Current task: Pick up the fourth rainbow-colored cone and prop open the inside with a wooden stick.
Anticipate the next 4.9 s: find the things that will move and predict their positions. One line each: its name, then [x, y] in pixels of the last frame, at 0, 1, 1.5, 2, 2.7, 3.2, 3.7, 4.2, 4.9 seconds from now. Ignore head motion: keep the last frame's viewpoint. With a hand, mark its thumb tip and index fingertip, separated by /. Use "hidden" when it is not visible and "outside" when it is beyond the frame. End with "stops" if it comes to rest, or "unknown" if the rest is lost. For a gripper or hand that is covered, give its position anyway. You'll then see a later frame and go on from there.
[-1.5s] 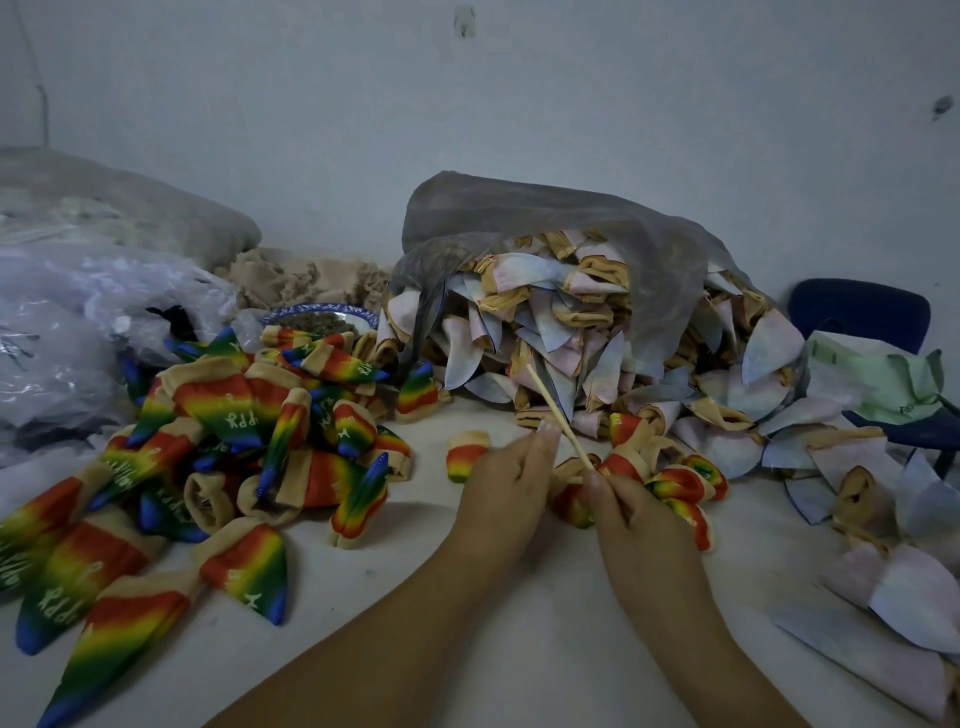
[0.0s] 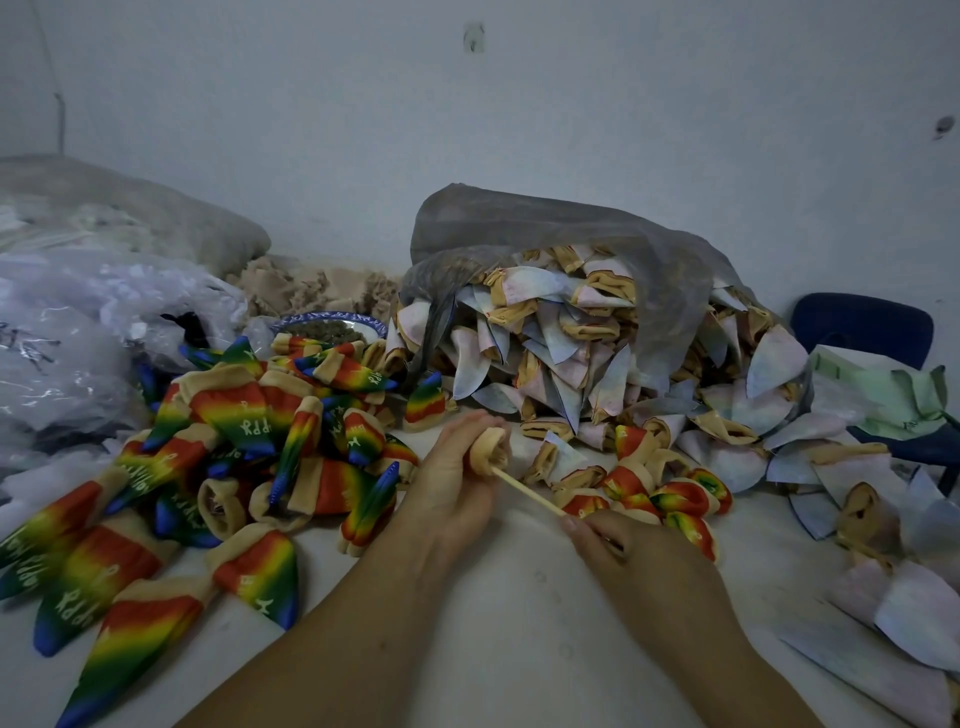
wooden stick: [531, 494] [550, 486] [565, 477] [562, 487] [569, 501] [592, 490] [577, 498] [587, 481] [580, 494]
rainbow fabric cone: [486, 450] [507, 443] [508, 437] [498, 438] [529, 448] [517, 437] [521, 441] [535, 424] [523, 455]
left hand: [503, 421]/[496, 413] [524, 432]/[528, 411] [522, 410]/[535, 423] [522, 410]/[514, 493] [555, 430]/[547, 498] [541, 426]/[534, 515] [553, 429]/[547, 512] [537, 428]/[576, 446] [515, 410]/[526, 422]
right hand: [572, 514]/[574, 544] [575, 507]/[565, 546] [595, 498]/[586, 543] [600, 509]/[595, 549] [581, 510]/[569, 555] [605, 503]/[588, 487] [590, 510]/[560, 499] [596, 499]/[573, 485] [595, 508]/[574, 497]

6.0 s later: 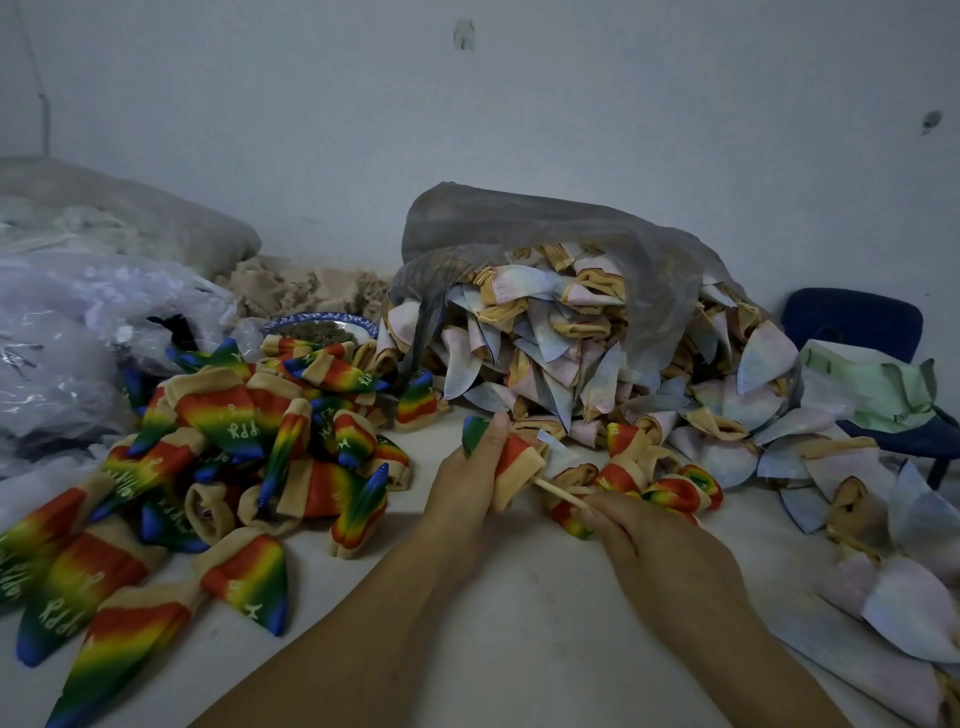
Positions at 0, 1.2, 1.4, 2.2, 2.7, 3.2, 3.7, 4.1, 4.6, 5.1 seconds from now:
wooden stick: [561, 492] [580, 491] [559, 500] [580, 490] [595, 478] [609, 429] [625, 424] [647, 415] [607, 423] [650, 415]
rainbow fabric cone: [504, 456] [515, 464] [515, 455] [524, 455] [517, 432] [481, 424] [589, 470] [596, 458] [589, 465] [605, 508]
left hand: [505, 410]/[519, 443] [533, 432]/[552, 471] [526, 430]/[569, 473] [536, 428]/[559, 467] [532, 438]/[544, 430] [485, 426]/[502, 409] [592, 491]/[592, 461] [571, 476]/[586, 471] [562, 465]/[580, 465] [602, 489]/[604, 485]
right hand: [586, 499]/[572, 503] [595, 496]/[573, 492] [565, 506]/[550, 525] [588, 489]/[579, 501] [602, 487]/[596, 492] [655, 477]/[651, 493] [601, 475]/[593, 495] [609, 458]/[606, 486] [583, 474]/[575, 491] [614, 462]/[599, 468]

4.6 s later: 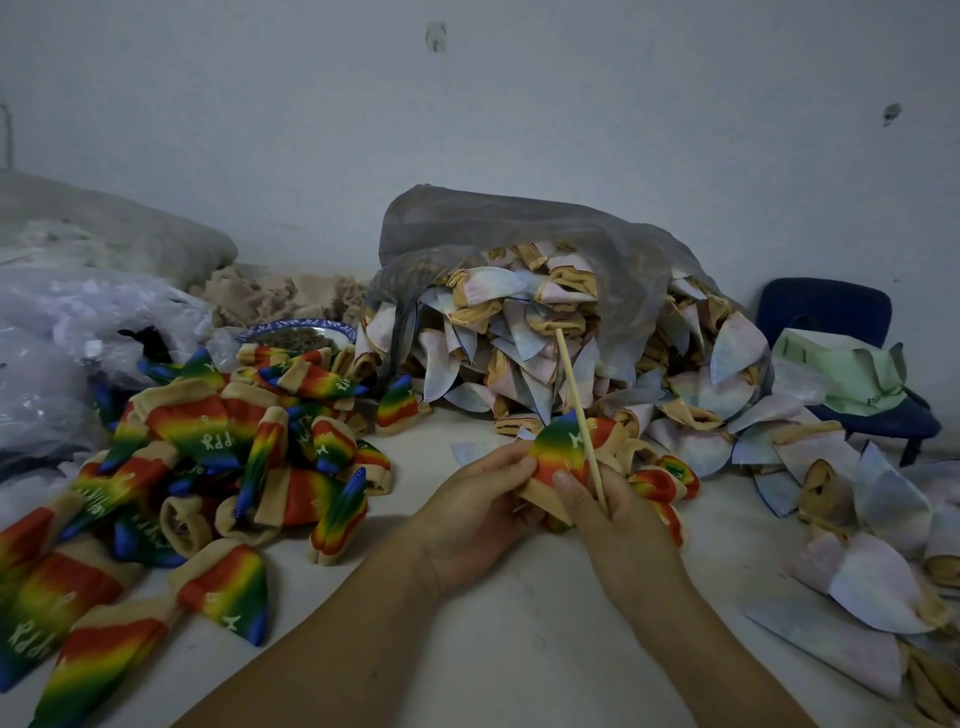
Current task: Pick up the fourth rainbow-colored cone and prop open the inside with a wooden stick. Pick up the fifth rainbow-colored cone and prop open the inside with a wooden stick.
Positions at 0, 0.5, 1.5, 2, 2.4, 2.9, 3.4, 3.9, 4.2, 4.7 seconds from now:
wooden stick: [581, 417] [621, 407] [658, 439] [629, 424] [635, 419] [679, 436] [661, 406] [599, 407] [628, 399] [636, 402]
rainbow fabric cone: [564, 459] [578, 501] [317, 368] [283, 367] stops
rainbow fabric cone: [438, 363] [438, 363] [438, 363] [438, 360] [482, 385] [607, 448] [590, 457] [561, 447] [571, 455] [576, 459]
left hand: [539, 461]/[557, 460] [578, 482]/[580, 478] [417, 395]/[469, 396] [451, 390]/[441, 371] [473, 416]/[468, 398] [572, 480]/[590, 462] [550, 457]/[569, 470] [553, 456]/[555, 448] [548, 460]/[565, 452] [557, 459]/[574, 450]
right hand: [559, 468]/[552, 485] [589, 456]/[574, 462] [630, 462]/[602, 487] [601, 472]/[585, 500] [610, 466]/[585, 484] [620, 452]/[611, 430] [595, 460]/[606, 449] [560, 465]/[571, 459] [574, 463]/[586, 441] [601, 458]/[594, 462]

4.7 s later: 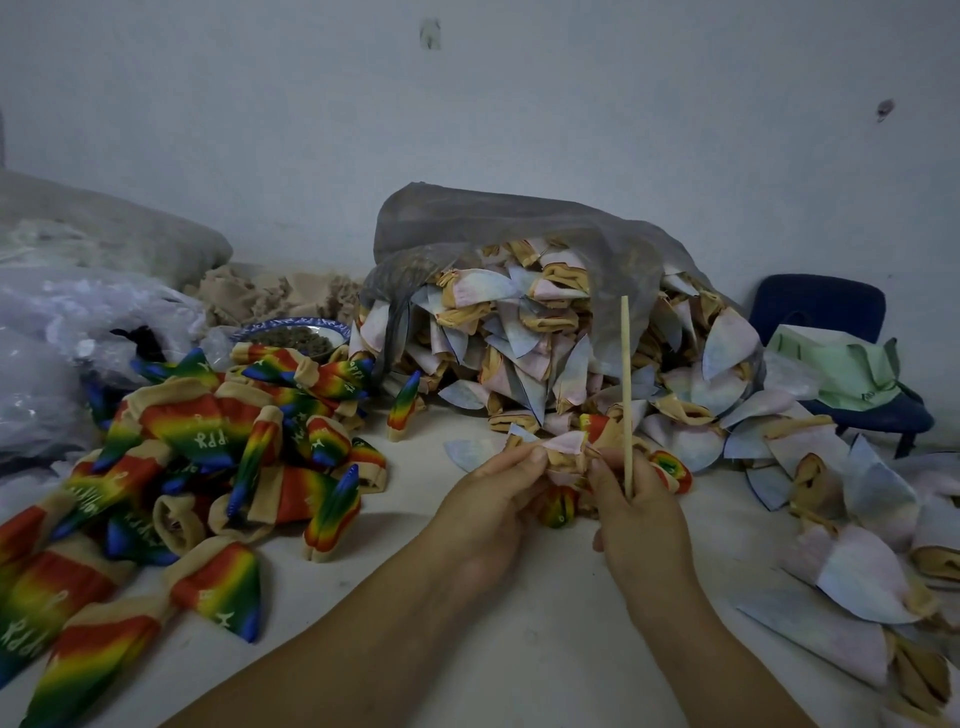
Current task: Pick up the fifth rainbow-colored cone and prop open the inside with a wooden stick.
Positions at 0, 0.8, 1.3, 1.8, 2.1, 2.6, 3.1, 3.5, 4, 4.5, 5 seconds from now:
wooden stick: [627, 398] [640, 431] [610, 396] [594, 401] [593, 397] [541, 415] [639, 399] [637, 444] [647, 433] [630, 408] [594, 409]
rainbow fabric cone: [567, 455] [566, 469] [561, 482] [556, 460] [558, 479] [547, 470] [550, 470] [554, 476] [568, 481] [562, 463] [520, 475]
left hand: [549, 454]/[566, 446] [578, 462]/[583, 441] [553, 451]/[577, 458] [532, 449]/[555, 447] [532, 458]/[566, 463] [523, 448]/[554, 459] [525, 441]/[559, 449] [537, 435]/[551, 442] [599, 492]/[605, 436] [582, 475]/[581, 415] [533, 427]/[537, 451]
right hand: [593, 454]/[585, 457] [595, 451]/[575, 449] [588, 452]/[575, 467] [575, 456]/[574, 453] [584, 456]/[576, 460] [566, 468]/[549, 447] [584, 464]/[572, 469] [582, 466]/[582, 469] [600, 459]/[579, 455] [583, 453]/[578, 469] [550, 476]/[546, 493]

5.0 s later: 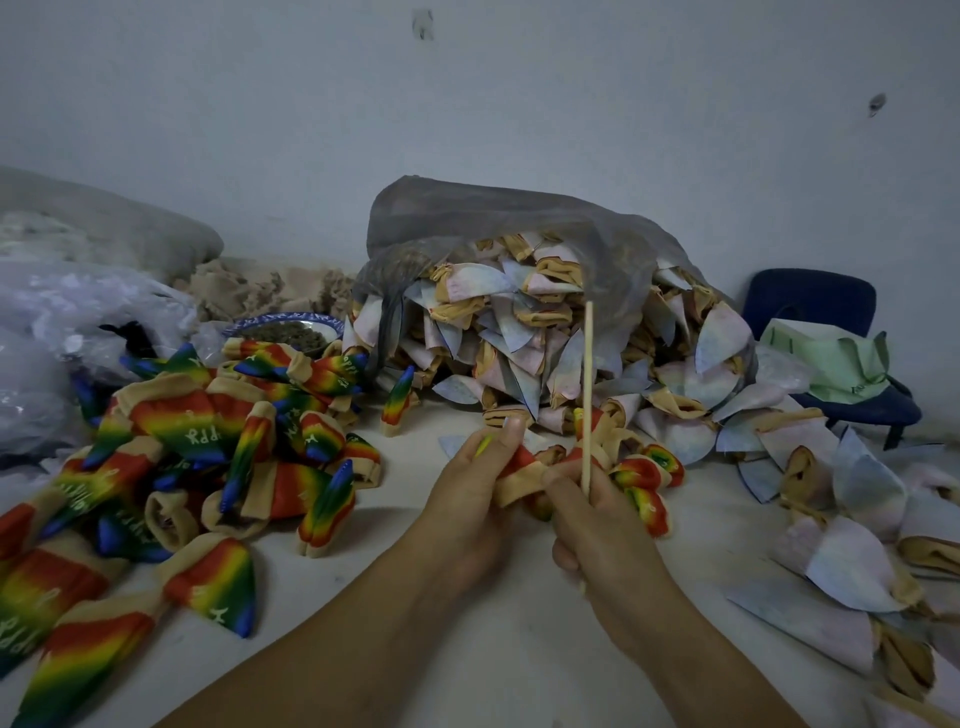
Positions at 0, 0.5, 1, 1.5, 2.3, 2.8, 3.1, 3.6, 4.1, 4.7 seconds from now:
wooden stick: [586, 402] [485, 478] [501, 490] [490, 493] [500, 483] [489, 483] [493, 492] [500, 486] [542, 478] [530, 485]
rainbow fabric cone: [513, 468] [404, 441] [456, 452] [443, 446] [446, 445] [435, 445] [449, 446] [454, 438] [478, 444] [473, 455]
left hand: [526, 420]/[530, 444] [377, 395]/[434, 407] [461, 402]/[473, 427] [463, 417]/[457, 449] [457, 401]/[464, 438] [450, 401]/[474, 430] [474, 421]/[500, 438] [472, 408]/[501, 445] [470, 411]/[482, 399] [483, 411]/[497, 429]
right hand: [543, 469]/[540, 486] [550, 507]/[557, 545] [541, 506]/[544, 530] [515, 503]/[517, 523] [527, 502]/[534, 533] [524, 499]/[540, 538] [516, 505]/[545, 554] [517, 496]/[522, 524] [567, 491]/[551, 477] [557, 497]/[563, 521]

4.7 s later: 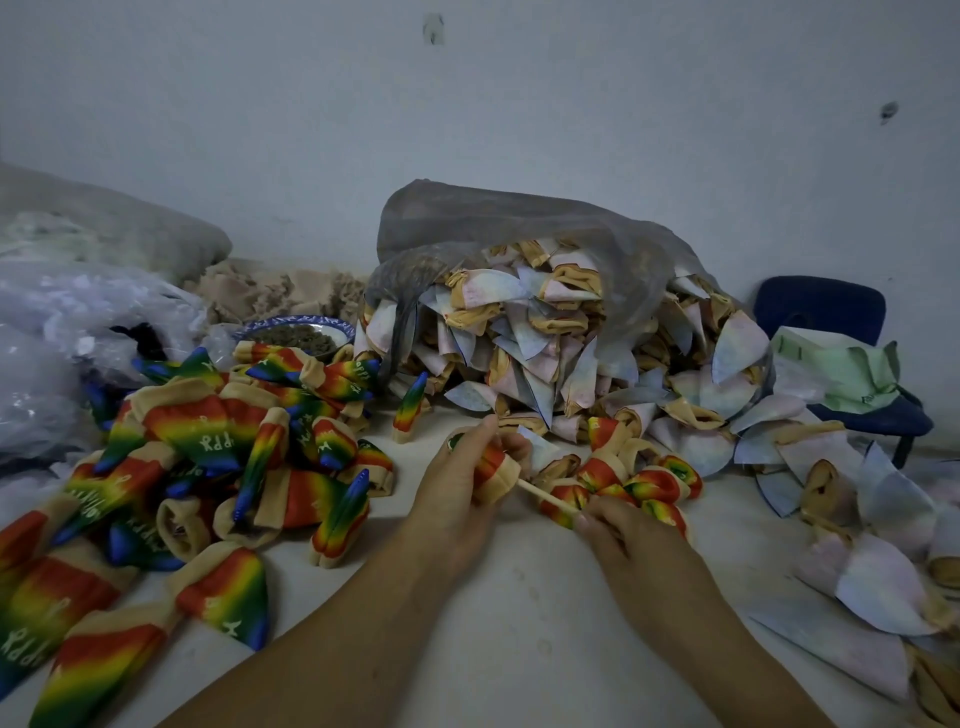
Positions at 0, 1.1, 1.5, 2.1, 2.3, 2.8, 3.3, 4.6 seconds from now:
wooden stick: [547, 497] [527, 494] [524, 493] [530, 503] [533, 498] [545, 506] [543, 497] [557, 496]
rainbow fabric cone: [489, 465] [467, 453] [476, 446] [467, 461] [475, 450] [479, 458] [474, 450] [496, 462]
left hand: [501, 420]/[514, 438] [474, 414]/[479, 434] [491, 419]/[498, 464] [501, 424]/[504, 480] [510, 419]/[528, 486] [514, 416]/[535, 486] [443, 409]/[503, 456] [482, 414]/[489, 432]
right hand: [576, 510]/[581, 535] [557, 502]/[563, 529] [545, 498]/[538, 547] [553, 513]/[563, 550] [536, 500]/[532, 546] [570, 502]/[560, 552] [570, 516]/[565, 550] [571, 508]/[579, 544]

